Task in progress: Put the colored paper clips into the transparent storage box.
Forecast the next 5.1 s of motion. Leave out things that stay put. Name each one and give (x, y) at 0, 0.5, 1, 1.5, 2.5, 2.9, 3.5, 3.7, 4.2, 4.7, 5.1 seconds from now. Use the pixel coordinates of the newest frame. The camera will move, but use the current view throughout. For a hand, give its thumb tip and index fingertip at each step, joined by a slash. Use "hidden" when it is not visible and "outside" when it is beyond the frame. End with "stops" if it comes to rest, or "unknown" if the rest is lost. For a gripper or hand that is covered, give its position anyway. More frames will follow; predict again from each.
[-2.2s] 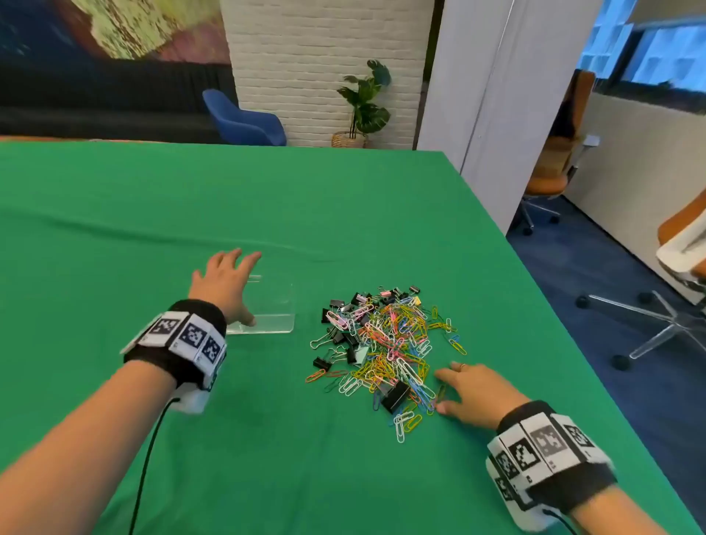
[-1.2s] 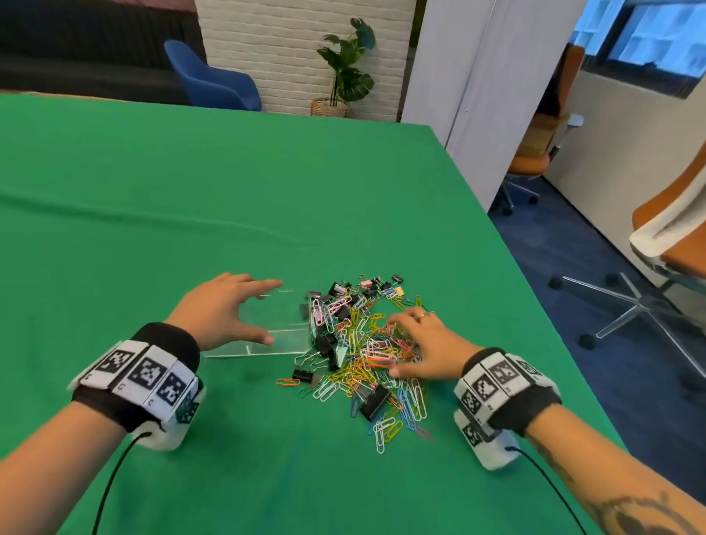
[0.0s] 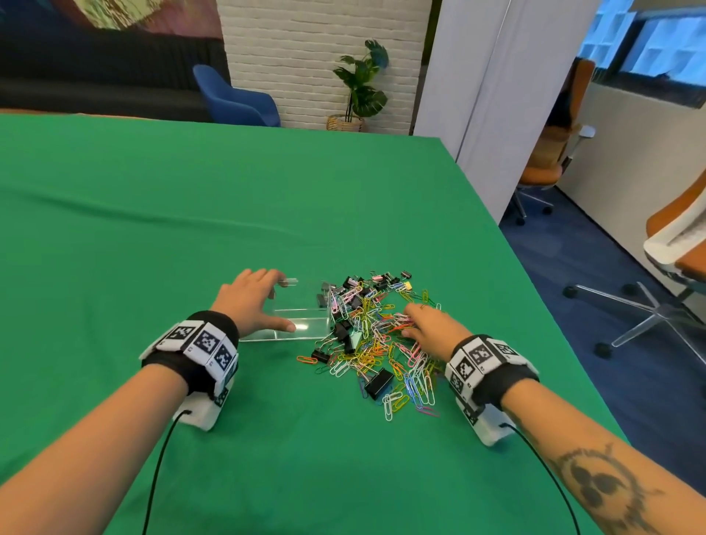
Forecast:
bunch of red, pink and green paper clips: (402, 323) (411, 312) (327, 262) (312, 289) (307, 325) stops
right hand: (400, 330)/(405, 322) (403, 318)/(410, 316) (324, 267)/(328, 264) (305, 303)/(307, 279) (315, 284)/(292, 271) (367, 275)/(353, 265) (410, 307)/(423, 283) (398, 315)/(417, 290) (365, 326)/(372, 301) (401, 311)/(403, 306) (384, 332)/(374, 297)

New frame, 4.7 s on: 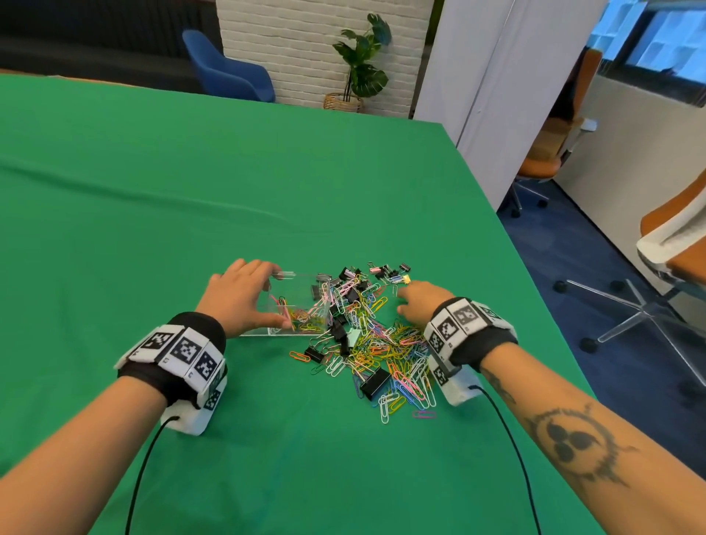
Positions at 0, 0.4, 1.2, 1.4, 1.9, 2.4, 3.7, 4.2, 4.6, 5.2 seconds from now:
bunch of mostly yellow paper clips: hidden hidden hidden (392, 339) (402, 329) (326, 272) (296, 314) stops
left hand: (297, 323)/(281, 275) (296, 324)/(282, 277) (296, 324)/(281, 276) (296, 325)/(281, 278) (297, 326)/(281, 277) (295, 327)/(281, 266) (473, 447)/(478, 367) (468, 376)/(476, 341) (443, 392)/(448, 367) (374, 404)/(381, 357)
right hand: (399, 306)/(401, 301) (381, 328)/(372, 290) (381, 352)/(377, 314) (393, 374)/(377, 321) (406, 333)/(403, 328) (323, 279)/(322, 268) (498, 415)/(504, 401) (503, 415)/(507, 402) (486, 378)/(485, 363) (398, 398)/(398, 322)

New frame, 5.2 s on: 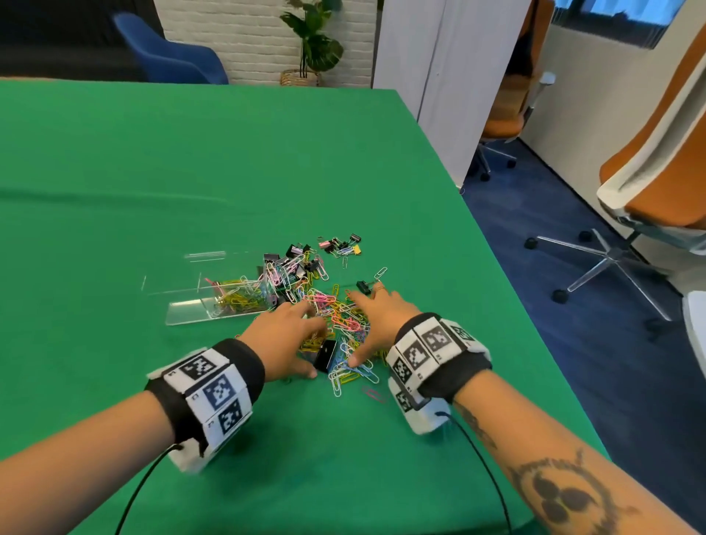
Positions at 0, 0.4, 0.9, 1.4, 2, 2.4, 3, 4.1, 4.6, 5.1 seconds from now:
transparent storage box: (216, 289) (216, 289) (216, 289) (216, 289) (216, 286) (213, 287) (204, 288) (166, 276) stops
bunch of yellow and orange paper clips: (314, 340) (301, 347) (264, 299) (236, 299) hidden hidden hidden hidden hidden hidden
bunch of pink and blue paper clips: hidden hidden (348, 321) (347, 299) (210, 263) (221, 291) (221, 291) (221, 291) hidden hidden
bunch of white and pink paper clips: hidden hidden hidden hidden hidden hidden hidden (271, 265) (287, 256) (357, 318)
left hand: (322, 374)/(329, 328) (308, 370)/(323, 326) (261, 302)/(281, 290) (232, 282)/(219, 239) (227, 298)/(210, 249) (227, 295)/(204, 250) (227, 297)/(209, 245) (314, 290)/(296, 259) (277, 268)/(294, 262) (344, 287)/(347, 266)
right hand: (347, 365)/(346, 292) (356, 370)/(327, 301) (348, 332)/(346, 304) (350, 306)/(352, 300) (239, 264)/(215, 250) (229, 275)/(198, 249) (231, 271)/(241, 270) (371, 355)/(361, 329) (370, 353)/(363, 331) (373, 356)/(369, 340)

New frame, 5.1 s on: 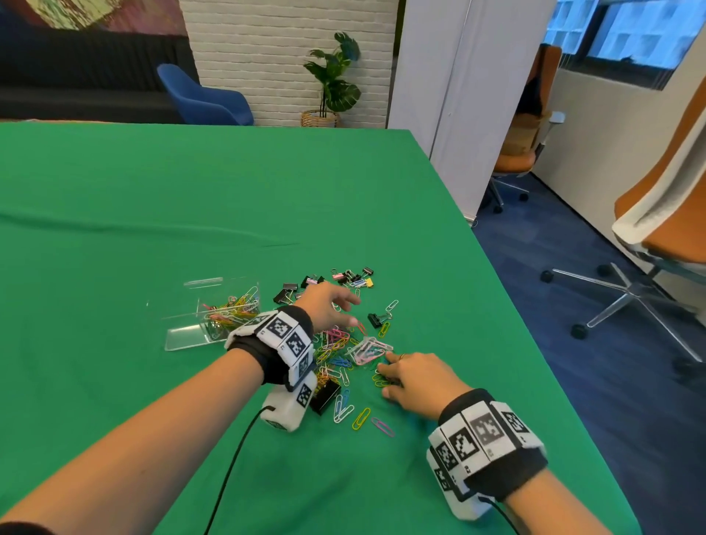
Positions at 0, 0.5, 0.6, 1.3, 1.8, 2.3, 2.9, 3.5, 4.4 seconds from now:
left hand: (356, 319)/(360, 299) (264, 327)/(292, 315) (260, 321)/(286, 312) (301, 308)/(310, 300) (292, 283)/(299, 286) (285, 290)/(293, 288) (214, 344)/(211, 277) (220, 337)/(222, 288) (234, 336)/(235, 283)
right hand: (383, 390)/(380, 373) (351, 361)/(344, 331) (354, 356)/(357, 336) (339, 296)/(333, 290) (368, 289)/(355, 287) (329, 336)/(325, 319) (332, 314)/(331, 295) (363, 311)/(340, 303) (371, 306)/(365, 293)

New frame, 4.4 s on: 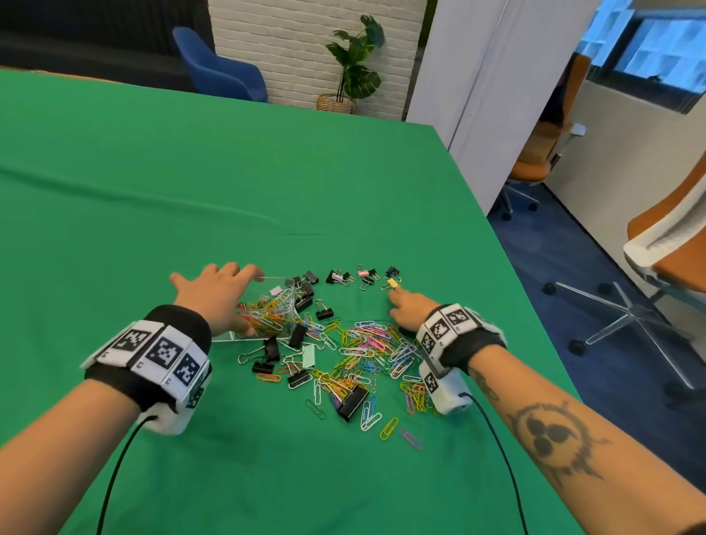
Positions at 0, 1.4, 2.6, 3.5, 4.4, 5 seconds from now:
bunch of multicolored paper clips: hidden hidden hidden (368, 356) (382, 351) (255, 291)
left hand: (260, 329)/(263, 272) (255, 331)/(263, 277) (258, 328)/(262, 275) (259, 328)/(261, 270) (255, 333)/(261, 277) (259, 337)/(259, 290)
right hand: (399, 309)/(392, 295) (374, 332)/(387, 330) (322, 308)/(327, 302) (357, 388)/(366, 322) (385, 347)/(388, 340) (280, 285)/(284, 276)

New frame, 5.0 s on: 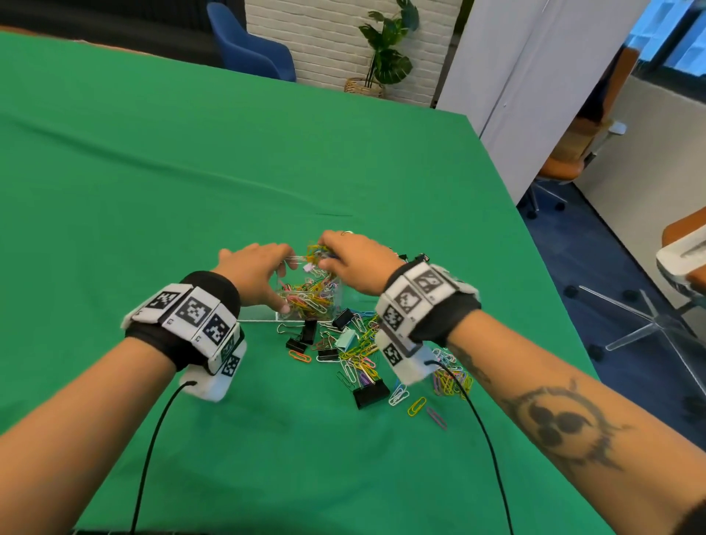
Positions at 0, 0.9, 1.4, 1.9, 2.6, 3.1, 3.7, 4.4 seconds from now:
transparent storage box: (296, 291) (295, 291) (297, 292) (297, 291) (259, 289) stops
bunch of multicolored paper clips: (320, 254) (307, 294) stops
black binder clip: (343, 319) (343, 319) (343, 319) (352, 328) (373, 282) (369, 273) stops
left hand: (295, 308)/(295, 264) (296, 306)/(296, 261) (297, 307)/(296, 263) (299, 306)/(297, 262) (254, 308)/(258, 264) (260, 305)/(259, 260) stops
right hand: (319, 259)/(322, 251) (398, 367)/(382, 317) (347, 323)/(340, 297) (362, 336)/(358, 319) (367, 278)/(381, 277) (326, 313)/(323, 299) (341, 287)/(329, 276) (345, 265)/(328, 261)

